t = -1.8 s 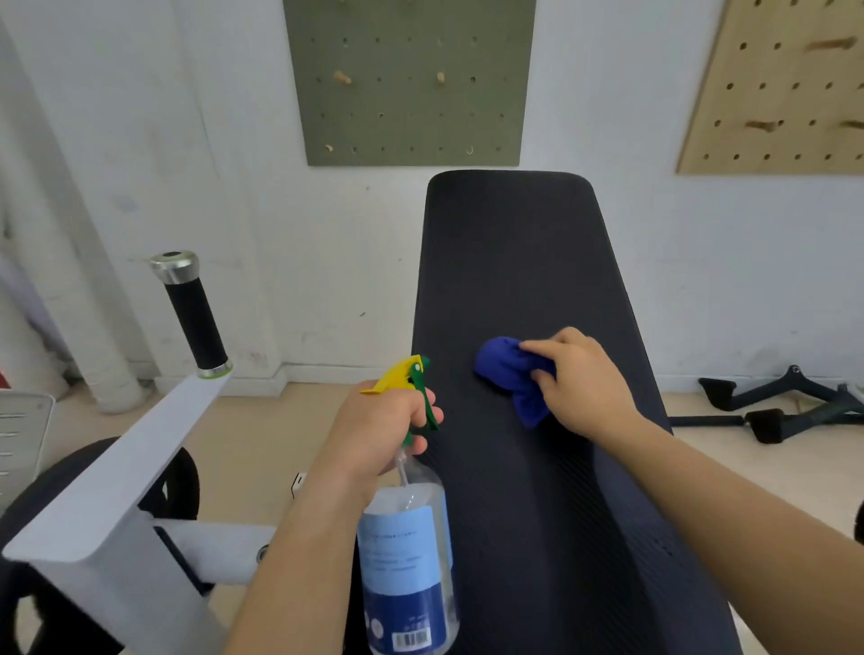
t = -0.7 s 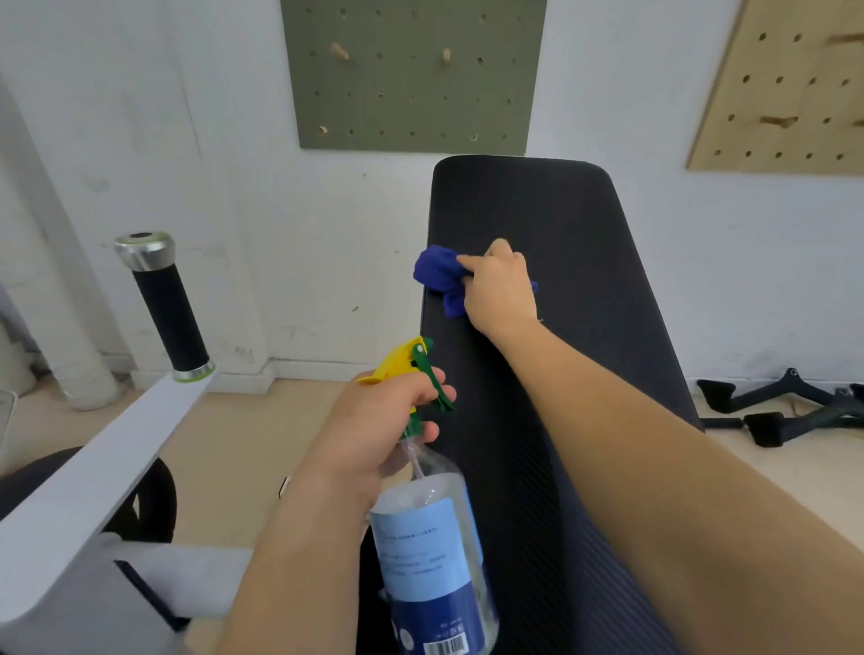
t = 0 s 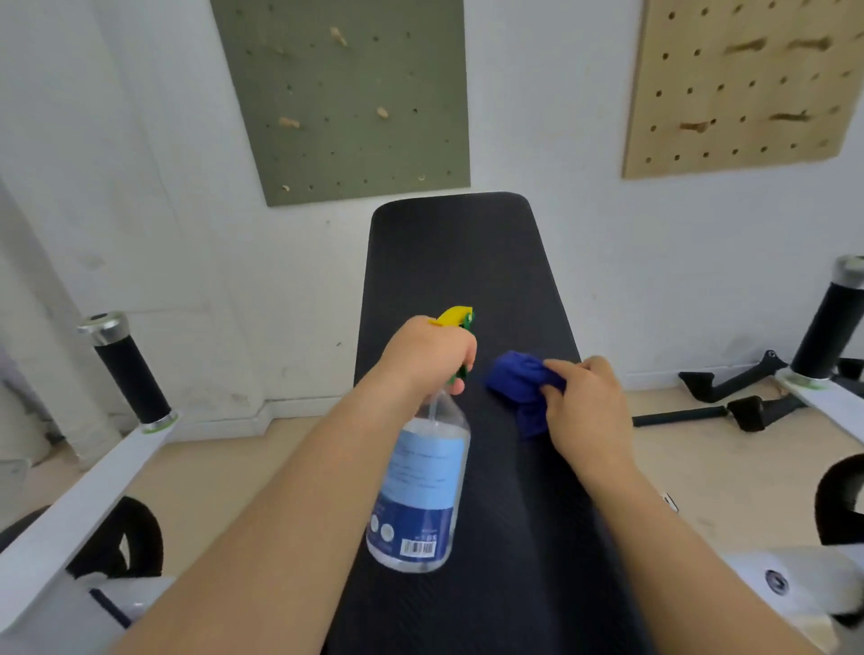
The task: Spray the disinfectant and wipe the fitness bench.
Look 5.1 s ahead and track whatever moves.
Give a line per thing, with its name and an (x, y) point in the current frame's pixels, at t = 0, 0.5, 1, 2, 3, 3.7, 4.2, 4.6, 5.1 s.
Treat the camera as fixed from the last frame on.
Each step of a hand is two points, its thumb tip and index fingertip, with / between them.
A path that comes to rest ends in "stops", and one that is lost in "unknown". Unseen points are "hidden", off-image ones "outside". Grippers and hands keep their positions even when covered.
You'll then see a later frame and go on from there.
clear spray bottle with blue label and yellow-green trigger: (425, 452) (437, 441) (409, 438) (439, 608) outside outside outside outside outside
blue cleaning cloth: (524, 386) (587, 335) (485, 318) (530, 498) (499, 496) (391, 626) (367, 529) (436, 500) (617, 422)
left hand: (473, 359)/(470, 347) (474, 358)/(482, 357) (444, 360)/(454, 348) (462, 495)/(484, 473) (438, 582)/(470, 552) (340, 620)/(378, 578) (287, 637)/(325, 592) outside/(360, 648) outside
right hand: (549, 382)/(544, 364) (607, 341)/(622, 319) (495, 340)/(493, 331) (556, 528)/(542, 490) (513, 542)/(513, 490) outside/(401, 614) (393, 548)/(393, 515) (464, 496)/(451, 467) (651, 415)/(639, 391)

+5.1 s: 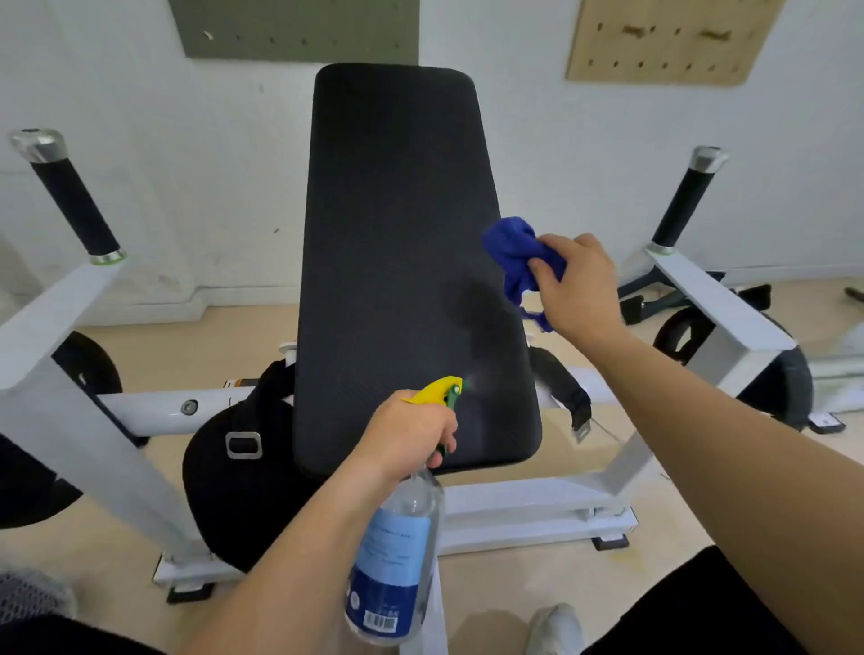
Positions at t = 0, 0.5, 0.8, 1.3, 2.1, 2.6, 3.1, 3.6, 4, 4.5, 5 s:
clear spray bottle with blue label and yellow-green trigger: (402, 524) (365, 494) (367, 498) (343, 550) (277, 581) (282, 557) (333, 610) (444, 603) (449, 594) (398, 566) (315, 581)
blue cleaning cloth: (521, 261) (438, 438) (461, 380) (467, 342) (326, 439) (308, 386) (477, 402) (567, 392) (525, 367) (488, 401) (331, 421)
left hand: (442, 432)/(449, 428) (391, 409)/(416, 391) (392, 410)/(418, 394) (372, 455)/(398, 436) (283, 490)/(310, 454) (277, 471)/(297, 433) (355, 505)/(379, 481) (466, 496)/(476, 489) (473, 492)/(475, 493) (397, 479)/(424, 453) (313, 491)/(331, 469)
right hand: (544, 252)/(540, 237) (474, 434)/(465, 416) (479, 400)/(486, 383) (471, 353)/(488, 345) (340, 469)/(330, 439) (343, 403)/(321, 383) (495, 431)/(488, 405) (583, 402)/(582, 379) (542, 373)/(539, 351) (516, 423)/(515, 406) (342, 450)/(349, 446)

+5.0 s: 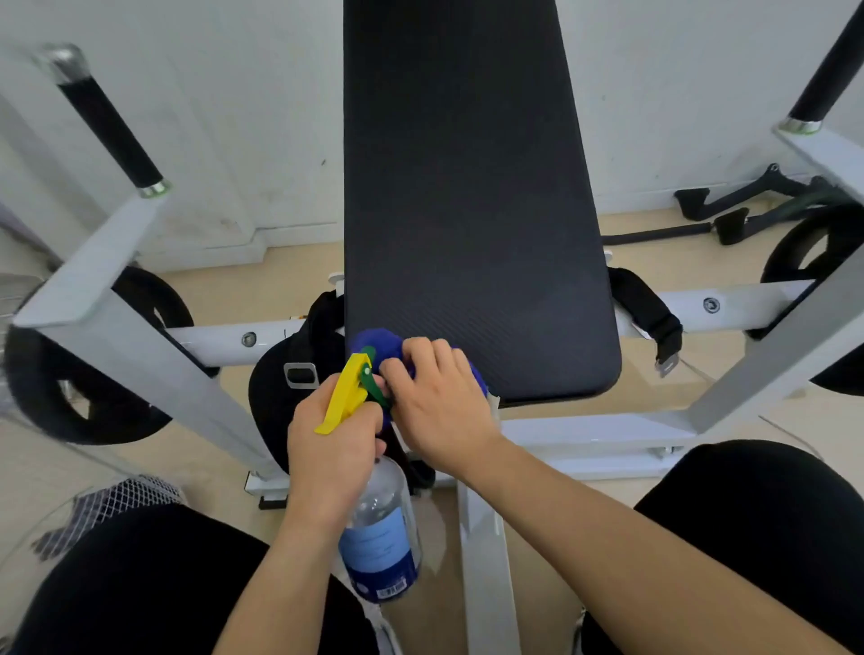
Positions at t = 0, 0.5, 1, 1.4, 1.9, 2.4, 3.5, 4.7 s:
clear spray bottle with blue label and yellow-green trigger: (374, 506) (376, 507) (295, 535) (290, 540) (248, 522) (258, 510) (241, 380) (282, 298)
blue cleaning cloth: (382, 351) (517, 335) (403, 340) (368, 269) (330, 424) (328, 317) (335, 264) (305, 148)
left hand: (367, 420)/(384, 399) (378, 411)/(402, 382) (305, 456)/(330, 425) (312, 454)/(331, 442) (236, 424)/(264, 412) (249, 414)/(271, 403) (247, 298)/(267, 286) (280, 218)/(302, 201)
right hand: (395, 380)/(403, 376) (547, 354)/(542, 335) (432, 348)/(416, 329) (388, 270)/(375, 231) (348, 429)/(353, 415) (323, 296)/(331, 283) (317, 315)/(340, 318) (314, 136)/(324, 135)

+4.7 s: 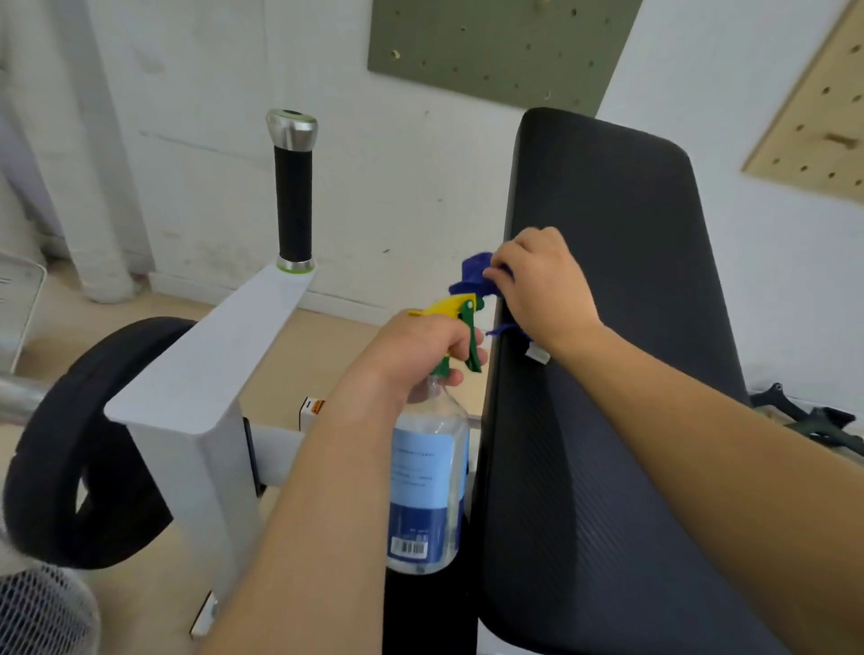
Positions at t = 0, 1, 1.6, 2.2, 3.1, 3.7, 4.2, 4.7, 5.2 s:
clear spray bottle with blue label and yellow-green trigger: (427, 446) (444, 392) (446, 379) (462, 267) (466, 222) (463, 166) (465, 124) (476, 126) (483, 122)
blue cleaning cloth: (478, 277) (474, 342) (470, 330) (495, 168) (501, 147) (498, 120) (502, 134) (570, 128) (523, 109)
left hand: (461, 355)/(484, 341) (463, 303)/(486, 288) (455, 292)/(474, 276) (481, 212)/(499, 203) (479, 175)/(482, 191) (473, 115)/(472, 144) (486, 82)/(487, 105) (503, 93)/(508, 104) (502, 88)/(492, 107)
right hand: (496, 270)/(504, 272) (480, 328)/(483, 340) (466, 308)/(481, 318) (503, 140)/(515, 144) (516, 135)/(515, 139) (509, 128)/(512, 134) (508, 110)/(521, 126) (578, 128)/(591, 126) (533, 99)/(523, 110)

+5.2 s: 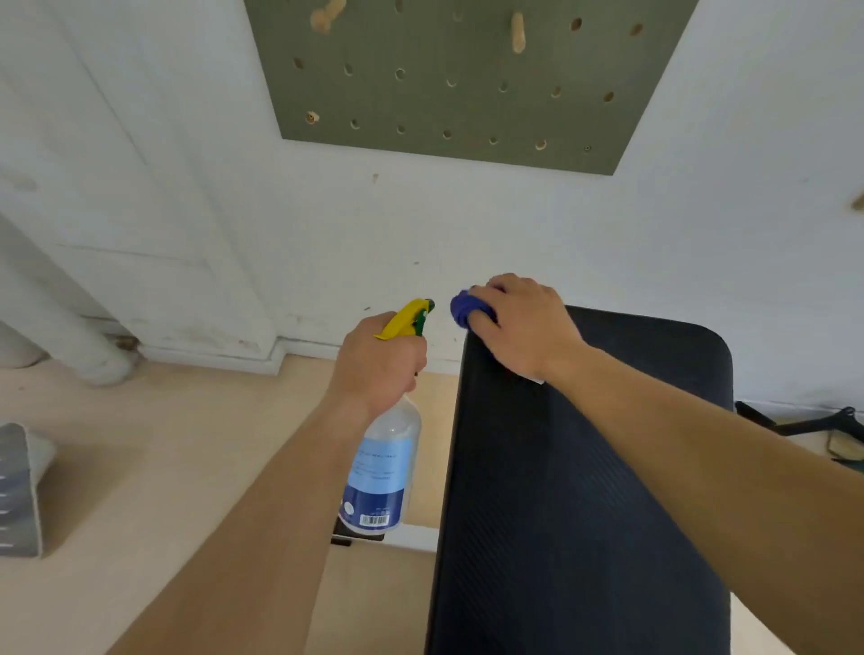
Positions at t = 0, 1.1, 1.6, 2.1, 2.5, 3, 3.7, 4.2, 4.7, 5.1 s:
clear spray bottle with blue label and yellow-green trigger: (386, 435) (456, 370) (444, 260) (445, 247) (508, 259) (443, 310) (390, 334) (539, 350) (713, 505) (806, 608)
blue cleaning cloth: (470, 308) (652, 326) (665, 314) (661, 313) (662, 316) (654, 327) (450, 316) (716, 336) (742, 603) (834, 582)
left hand: (415, 359)/(410, 360) (519, 309)/(542, 303) (491, 250)/(522, 272) (488, 250)/(501, 271) (555, 265)/(563, 291) (500, 256)/(516, 262) (425, 266)/(456, 258) (572, 267)/(610, 260) (719, 414)/(751, 394) (806, 507)/(806, 479)
right hand: (480, 304)/(473, 296) (689, 316)/(680, 327) (698, 325)/(691, 318) (690, 324)/(690, 316) (687, 327)/(686, 319) (682, 317)/(671, 298) (462, 296)/(472, 306) (727, 328)/(743, 354) (731, 572)/(756, 614) (849, 558)/(815, 554)

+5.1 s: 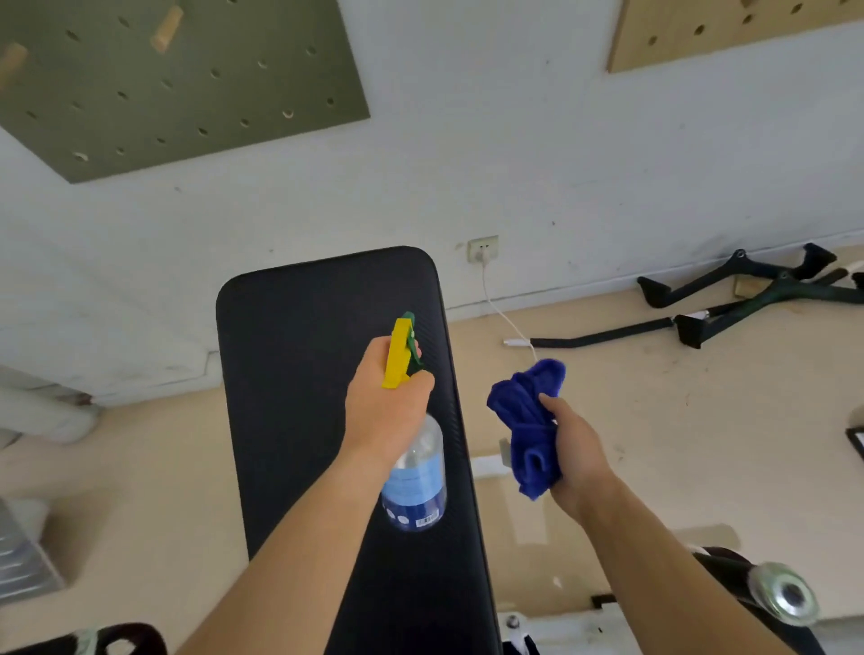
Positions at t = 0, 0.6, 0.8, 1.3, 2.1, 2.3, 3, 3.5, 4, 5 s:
clear spray bottle with blue label and yellow-green trigger: (416, 452) (475, 489) (516, 452) (530, 452) (413, 471) (396, 477) (369, 474) (383, 498) (373, 473) (526, 605)
blue cleaning cloth: (528, 424) (537, 411) (552, 390) (554, 361) (442, 286) (459, 317) (416, 328) (431, 412) (413, 288) (557, 422)
left hand: (422, 378)/(424, 356) (456, 401)/(465, 392) (477, 382)/(486, 369) (480, 384)/(487, 387) (383, 405)/(387, 387) (363, 417)/(368, 396) (344, 412)/(350, 389) (363, 431)/(368, 412) (358, 408)/(368, 377) (495, 511)/(498, 520)
right hand: (536, 402)/(518, 407) (552, 381)/(538, 380) (564, 363)/(553, 365) (564, 334)/(553, 335) (449, 276)/(443, 258) (457, 343)/(454, 322) (425, 390)/(403, 357) (449, 474)/(431, 418) (416, 292)/(420, 248) (565, 391)/(554, 408)

